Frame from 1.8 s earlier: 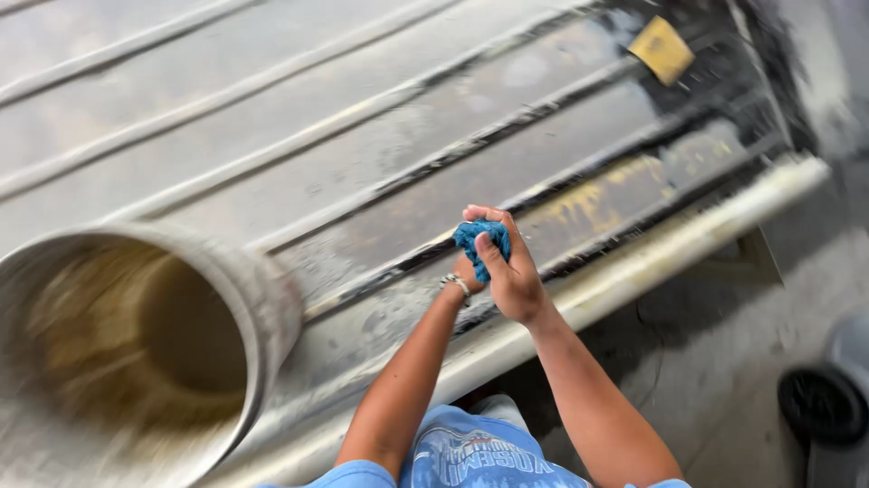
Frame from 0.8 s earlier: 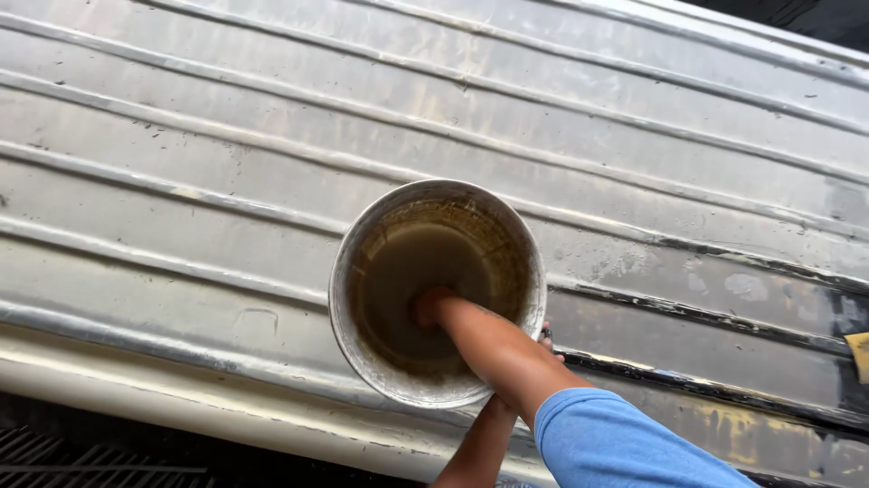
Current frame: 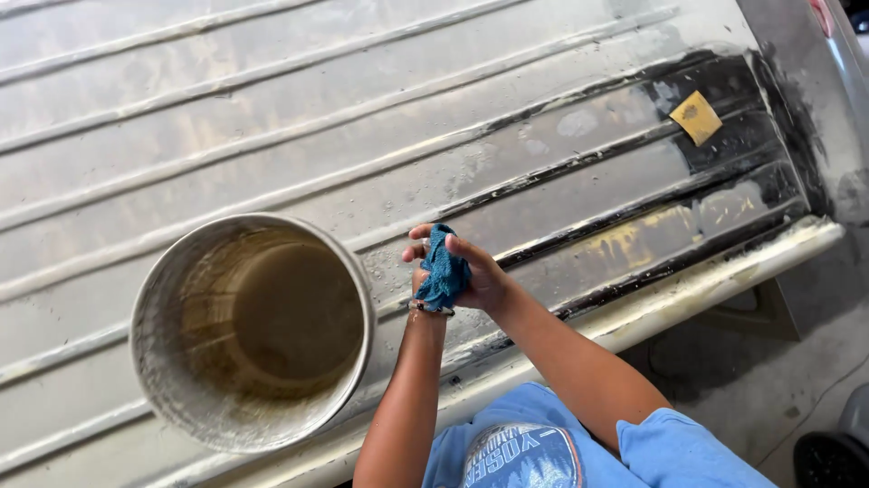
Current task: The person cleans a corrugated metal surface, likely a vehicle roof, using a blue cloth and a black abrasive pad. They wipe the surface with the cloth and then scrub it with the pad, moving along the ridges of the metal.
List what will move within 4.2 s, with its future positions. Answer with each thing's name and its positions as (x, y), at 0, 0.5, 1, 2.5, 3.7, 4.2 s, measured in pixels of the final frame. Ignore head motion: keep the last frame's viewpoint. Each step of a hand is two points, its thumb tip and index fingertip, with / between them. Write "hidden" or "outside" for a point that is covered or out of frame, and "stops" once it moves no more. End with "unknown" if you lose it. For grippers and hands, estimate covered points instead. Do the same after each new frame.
blue cloth: (441, 271) (462, 229) (476, 202) (618, 140) stops
small black abrasive pad: hidden hidden (438, 244) (548, 175) (540, 167) (533, 169)
left hand: (436, 245)/(451, 250) (441, 242)/(444, 235) (441, 240)/(428, 231) (547, 185)/(552, 172) (539, 177)/(542, 163) (512, 158)/(512, 144)
right hand: (453, 240)/(415, 235) (470, 217)/(471, 197) (472, 223)/(466, 198) (665, 116)/(676, 107) (595, 150)/(617, 127) (527, 176)/(536, 161)

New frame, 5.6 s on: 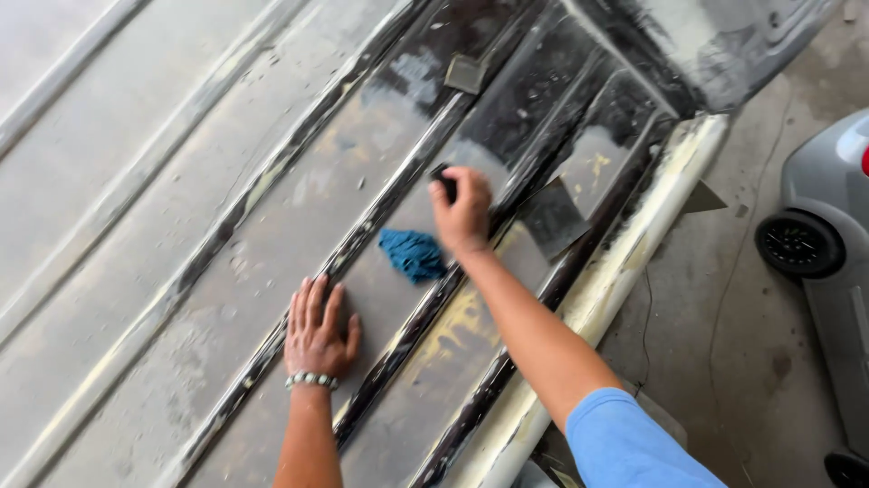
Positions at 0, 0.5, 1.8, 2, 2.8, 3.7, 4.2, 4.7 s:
small black abrasive pad: (445, 183) (428, 200) (454, 140) (457, 131) hidden (439, 182) (477, 140) hidden
left hand: (354, 318)/(340, 284) (355, 314)/(352, 277) (366, 288)/(354, 246) (367, 288)/(354, 246) stops
right hand: (433, 183)/(447, 173) (417, 203)/(430, 184) (412, 196)/(413, 185) (445, 136)/(450, 133) (439, 157)/(447, 156) (439, 185)/(440, 173) (471, 142)/(477, 138) (461, 181)/(466, 160)

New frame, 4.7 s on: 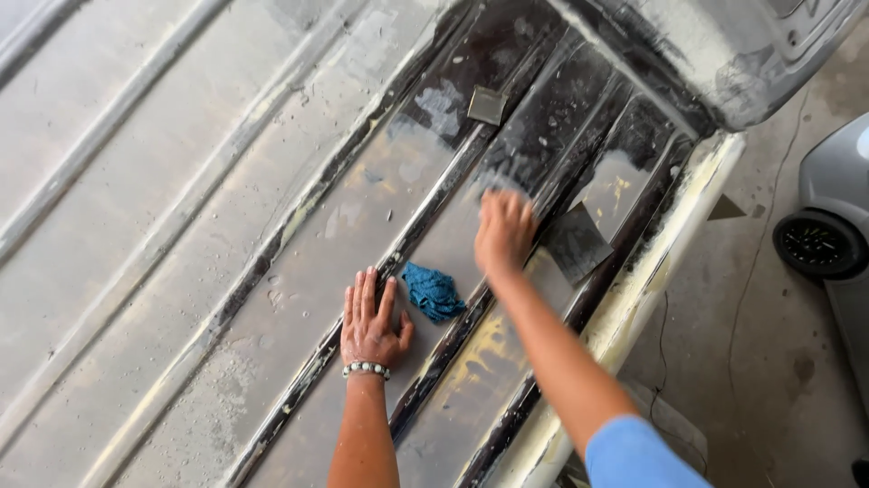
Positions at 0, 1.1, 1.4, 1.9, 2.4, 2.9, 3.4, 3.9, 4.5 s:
small black abrasive pad: hidden hidden (478, 170) (474, 204) (471, 235) (493, 218) (517, 200) (483, 261) (483, 261)
left hand: (402, 315)/(392, 275) (400, 320)/(389, 281) (397, 320)/(386, 279) (396, 318)/(384, 279) (396, 319)/(385, 277) (395, 316)/(385, 276) (400, 318)/(389, 279) (399, 321)/(390, 281) (441, 283)/(448, 255)
right hand: (487, 210)/(491, 189) (477, 185)/(480, 177) (471, 181)/(475, 167) (461, 204)/(464, 192) (468, 234)/(472, 216) (482, 231)/(486, 215) (504, 207)/(510, 195) (484, 277)/(490, 255) (502, 283)/(524, 250)

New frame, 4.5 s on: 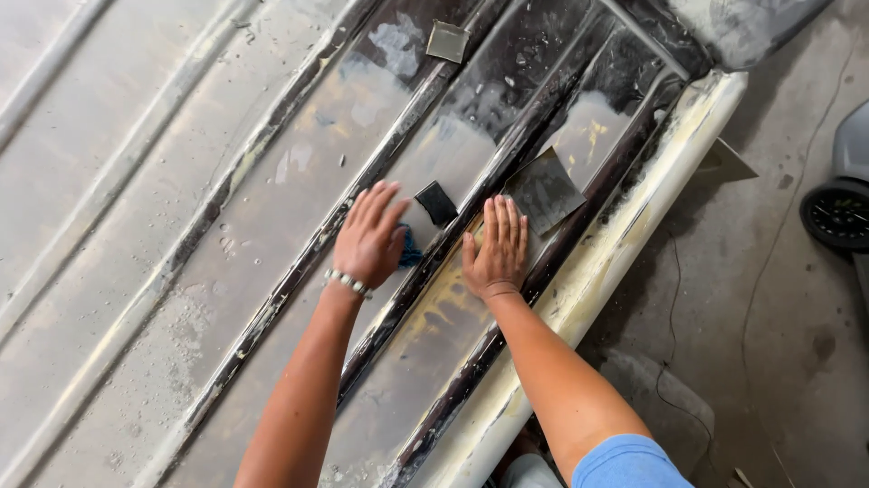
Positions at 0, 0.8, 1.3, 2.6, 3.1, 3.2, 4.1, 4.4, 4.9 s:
small black abrasive pad: (436, 203) (496, 123) (495, 133) (476, 159) (467, 170) (500, 131) (459, 164) (454, 184) (464, 173)
left hand: (401, 232)/(406, 201) (485, 153)/(499, 134) (486, 162)/(494, 149) (478, 179)/(475, 160) (470, 182)/(471, 167) (495, 152)/(497, 139) (463, 186)/(466, 172) (458, 206)/(460, 189) (469, 193)/(472, 174)

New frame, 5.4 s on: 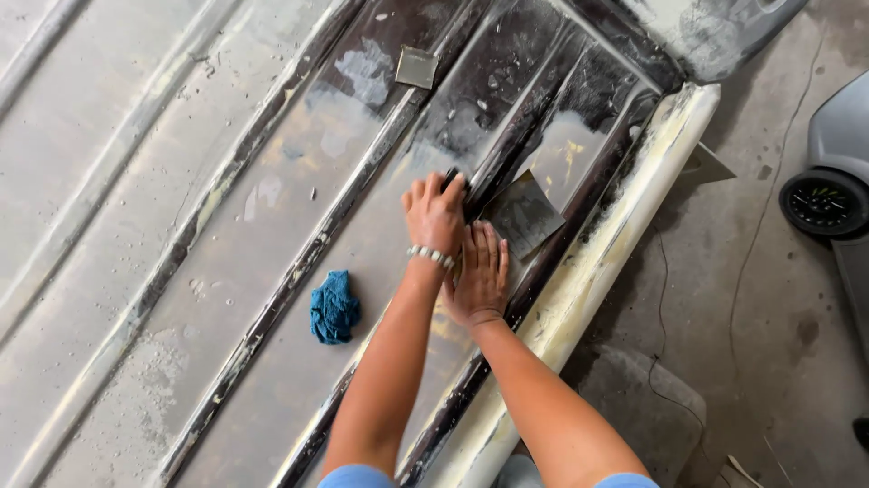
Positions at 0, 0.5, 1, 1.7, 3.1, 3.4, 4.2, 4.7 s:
small black abrasive pad: (451, 183) (449, 179) (455, 184) (394, 269) (398, 248) (325, 379) (363, 302) (445, 176)
left hand: (459, 195)/(462, 178) (451, 196)/(455, 173) (458, 195)/(465, 176) (402, 284)/(404, 265) (407, 261)/(408, 245) (340, 379)/(337, 363) (376, 316)/(372, 298) (452, 191)/(453, 176)
right hand: (448, 266)/(470, 227) (445, 265)/(470, 229) (445, 269)/(472, 229) (445, 269)/(466, 230) (418, 295)/(444, 257) (422, 296)/(443, 259) (416, 295)/(437, 258) (424, 298)/(444, 258)

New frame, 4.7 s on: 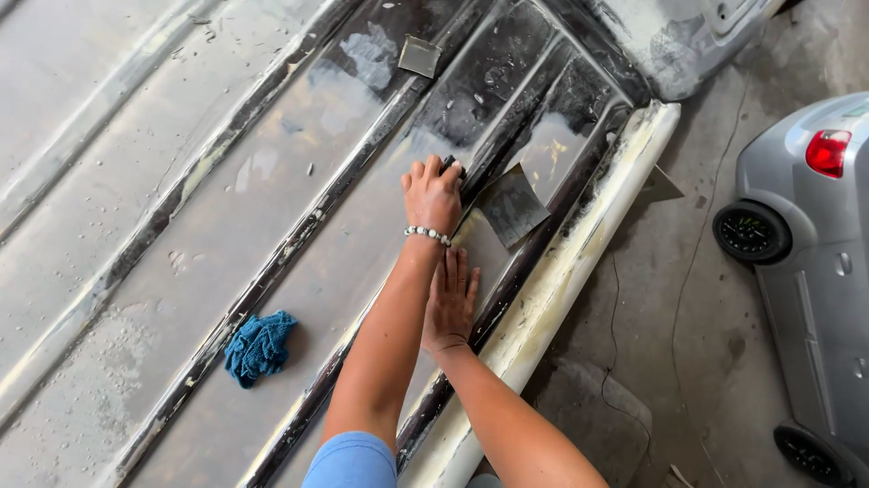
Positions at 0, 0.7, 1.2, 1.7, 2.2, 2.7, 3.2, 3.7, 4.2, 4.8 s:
small black abrasive pad: (451, 169) (450, 180) (336, 341) (421, 216) (375, 285) (334, 282) (364, 201) (308, 287) (323, 275) (331, 250)
left hand: (457, 184)/(459, 170) (458, 193)/(462, 179) (352, 347)/(351, 329) (430, 230)/(433, 216) (386, 296)/(385, 280) (338, 304)/(337, 276) (370, 219)/(371, 196) (313, 309)/(316, 279) (321, 296)/(326, 267) (331, 274)/(335, 242)

